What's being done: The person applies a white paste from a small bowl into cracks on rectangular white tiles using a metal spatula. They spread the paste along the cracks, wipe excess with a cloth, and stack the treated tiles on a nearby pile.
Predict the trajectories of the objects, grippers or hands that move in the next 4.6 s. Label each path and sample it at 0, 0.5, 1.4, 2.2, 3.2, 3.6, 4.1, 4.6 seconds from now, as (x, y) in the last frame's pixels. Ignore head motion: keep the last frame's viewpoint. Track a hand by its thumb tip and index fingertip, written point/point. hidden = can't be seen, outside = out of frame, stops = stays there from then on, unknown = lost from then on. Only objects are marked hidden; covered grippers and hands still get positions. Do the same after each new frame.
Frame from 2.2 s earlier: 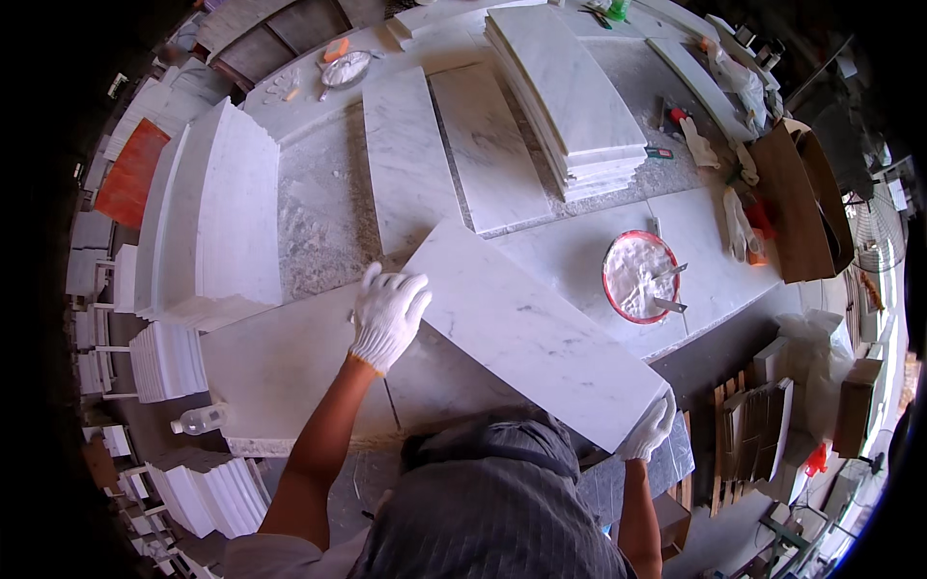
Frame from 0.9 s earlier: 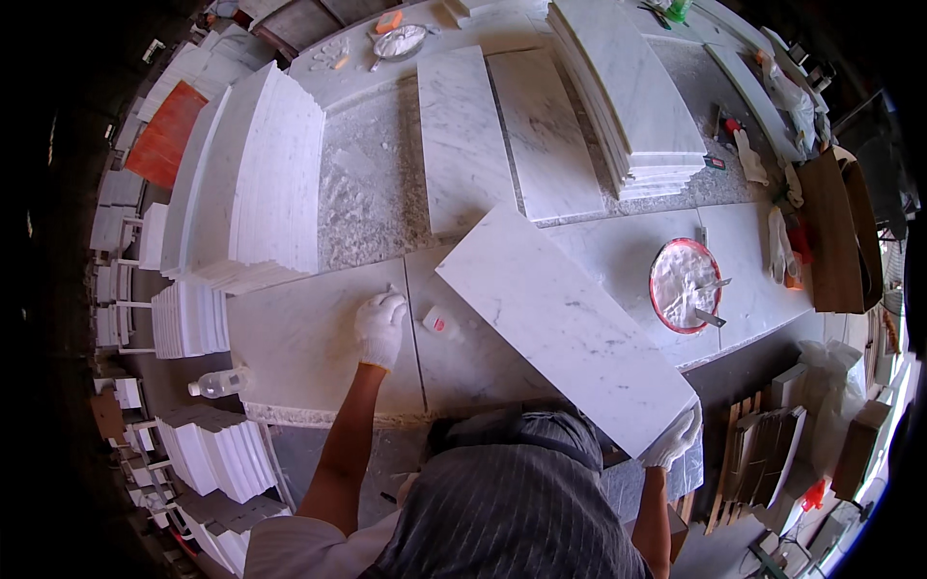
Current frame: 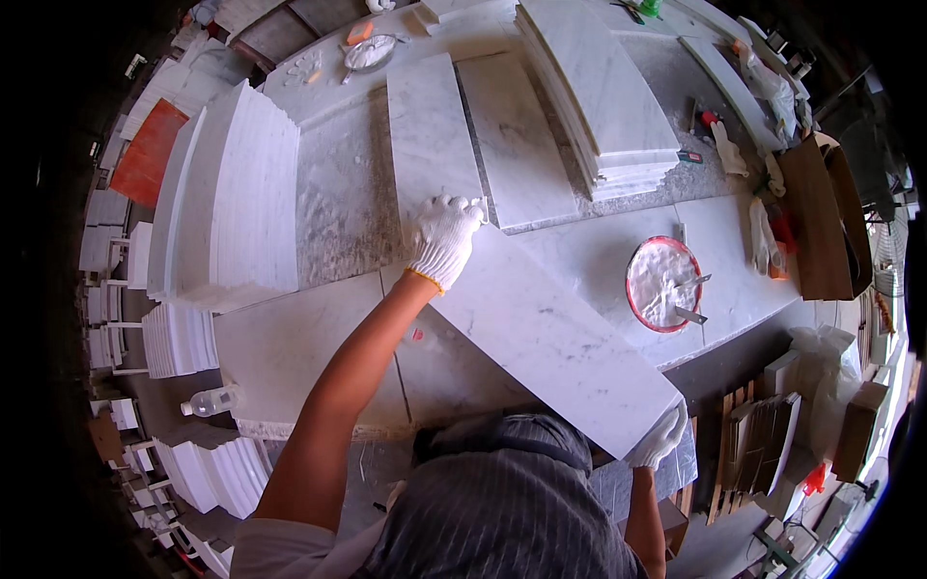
clear plastic water bottle: (211, 402) (211, 402) (211, 402) (211, 402) (211, 402) (211, 400) (257, 389) (285, 350)
small flat scraper blade: (479, 207) (369, 274) (380, 319) stops
left hand: (474, 219)/(476, 220) (371, 297)/(370, 292) (505, 272)/(495, 242) (499, 288)/(488, 264) (221, 401)/(214, 409) (209, 386)/(203, 391) (247, 374)/(235, 373) (258, 353)/(274, 327)
right hand: (674, 412)/(677, 401) (674, 411)/(679, 400) (676, 408)/(678, 396) (677, 407)/(679, 395) (686, 390)/(687, 377) (685, 399)/(686, 390) stops

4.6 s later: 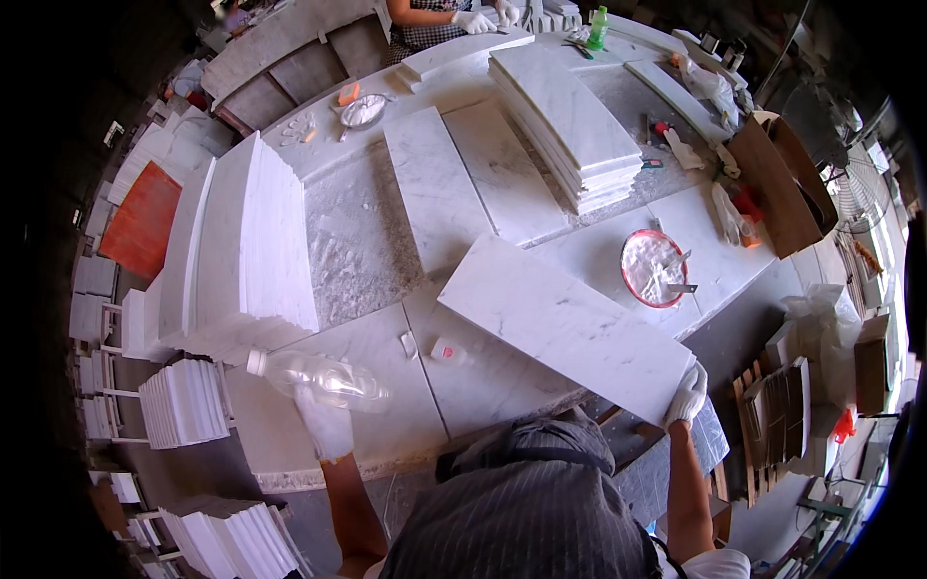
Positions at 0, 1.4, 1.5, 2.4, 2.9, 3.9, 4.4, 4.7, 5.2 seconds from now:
clear plastic water bottle: (322, 378) (469, 341) (468, 331) (463, 279) (459, 274) (261, 432) (265, 436) (262, 431) (261, 424)
spare white glove with yellow cuff: (727, 214) (724, 212) (720, 215) (623, 273) (616, 278) (508, 253) (505, 258) (500, 230) (487, 237)
left hand: (294, 381)/(308, 357) (499, 361)/(438, 328) (496, 351)/(434, 321) (483, 303)/(441, 278) (477, 296)/(435, 272) (260, 419)/(241, 429) (266, 423)/(250, 428) (275, 429)/(255, 445) (363, 391)/(334, 386)
right hand: (694, 371)/(694, 364) (721, 233)/(727, 219) (718, 237)/(724, 230) (623, 308)/(621, 302) (616, 313)/(617, 302) (530, 280)/(510, 245) (519, 285)/(498, 264) (509, 253)/(497, 235) (504, 254)/(481, 236)

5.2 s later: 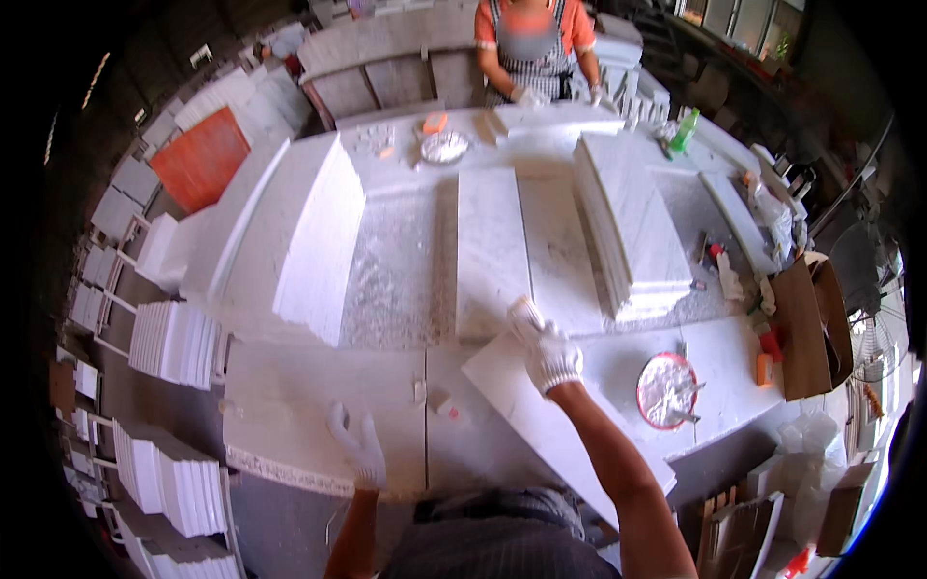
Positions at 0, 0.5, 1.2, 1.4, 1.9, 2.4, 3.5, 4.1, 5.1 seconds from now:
white marble tile: (559, 431) (559, 431) (559, 431) (559, 431) (566, 431) (567, 427) (563, 426) (506, 338) (281, 263)
spare white glove with yellow cuff: (527, 321) (666, 360) (738, 369) stops
left hand: (364, 420)/(338, 405) (410, 443)/(398, 427) (480, 445)/(473, 430) (474, 429)/(464, 409) (466, 373)/(452, 347) (464, 387)/(448, 369) (555, 459)/(558, 446) (462, 389)/(473, 379) (285, 365)/(286, 351)
right hand: (537, 342)/(522, 319) (680, 382)/(679, 359) (736, 412)/(752, 402) (700, 460)/(714, 447) (644, 517)/(653, 503) (640, 513)/(646, 506) (622, 462)/(634, 432) (577, 386)/(567, 374) (388, 300)/(386, 292)

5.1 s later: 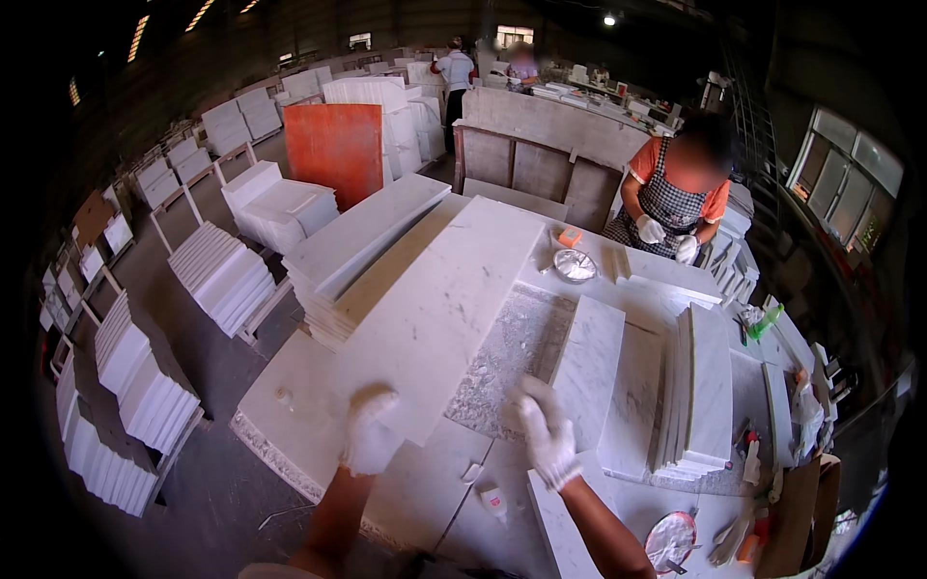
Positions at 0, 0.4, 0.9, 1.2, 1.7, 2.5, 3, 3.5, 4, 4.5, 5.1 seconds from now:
white marble tile: (429, 311) (421, 263) (425, 254) stops
left hand: (387, 401)/(392, 389) (378, 311)/(385, 306) (378, 292)/(386, 291) (362, 297)/(374, 294) (351, 296)/(359, 301) (549, 513)/(558, 498) (589, 480)/(598, 455) outside (602, 542)/(614, 504) outside (480, 516)/(495, 505)
right hand: (531, 402)/(524, 391) (613, 543)/(617, 537) (613, 549)/(619, 542) (612, 548)/(617, 542) (612, 550)/(615, 543) outside outside outside outside outside outside

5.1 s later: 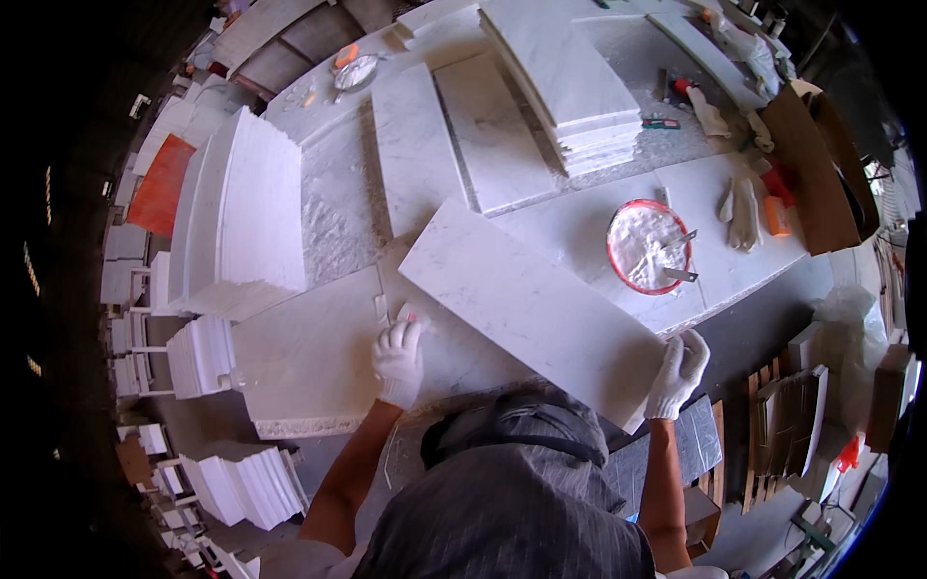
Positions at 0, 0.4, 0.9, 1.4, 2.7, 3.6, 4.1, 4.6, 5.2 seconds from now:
small glue bottle with red label: (411, 318) (400, 311) (393, 323) (461, 324) (510, 309) (511, 310) (513, 310) (514, 309) (545, 313)
metal spatula: (679, 275) (679, 275) (676, 280) (654, 284) (647, 314) (612, 364) (623, 345) (627, 366) (624, 353)
left hand: (417, 346)/(420, 326) (413, 331)/(421, 314) (415, 329)/(405, 320) (478, 336)/(473, 325) (524, 316)/(515, 304) (525, 319)/(517, 307) (526, 318)/(518, 305) (528, 319)/(518, 304) (556, 323)/(548, 310)
right hand: (678, 341)/(688, 333) (693, 292)/(707, 274) (683, 281)/(684, 275) (670, 296)/(670, 288) (663, 329)/(660, 319) (631, 381)/(628, 370) (639, 368)/(643, 355) (626, 392)/(616, 382) (634, 373)/(634, 344)

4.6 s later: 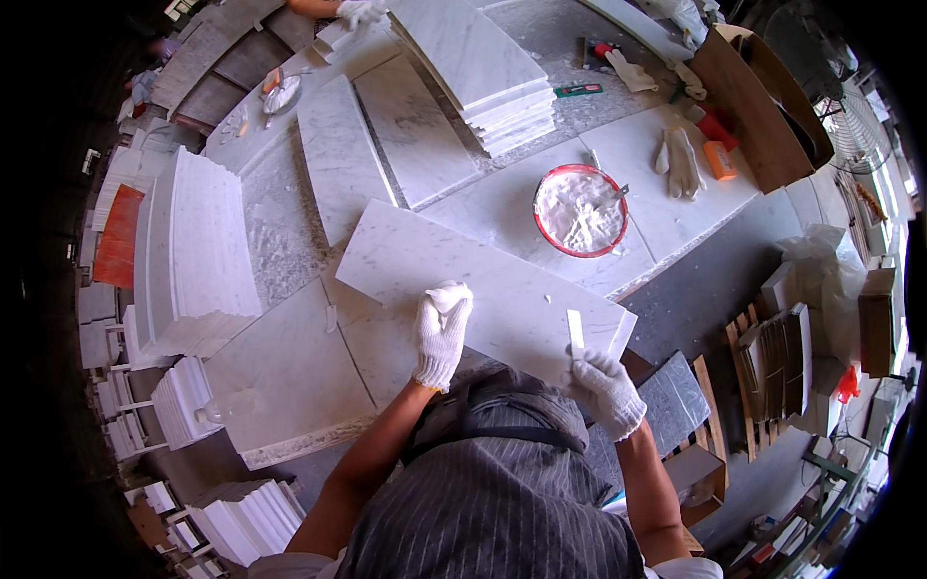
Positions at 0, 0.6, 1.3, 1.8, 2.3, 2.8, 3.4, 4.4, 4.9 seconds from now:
small glue bottle with red label: (449, 295) (481, 294) (480, 295) (481, 295) (480, 295) (479, 294) (502, 284) (515, 288) (516, 288)
metal spatula: (577, 334) (571, 322) (563, 317) (558, 308) (558, 314) (557, 313) (574, 329) stops
left hand: (466, 303)/(454, 290) (496, 303)/(485, 291) (497, 304)/(486, 292) (496, 302)/(486, 291) (495, 302)/(485, 291) (496, 303)/(486, 289) (497, 294)/(502, 267) (496, 297)/(512, 276) (498, 297)/(513, 277)
right hand: (580, 360)/(569, 353) (586, 340)/(580, 311) (569, 336)/(567, 310) (566, 329)/(562, 304) (569, 333)/(563, 309) (566, 333)/(561, 307) (581, 353)/(579, 326) stops

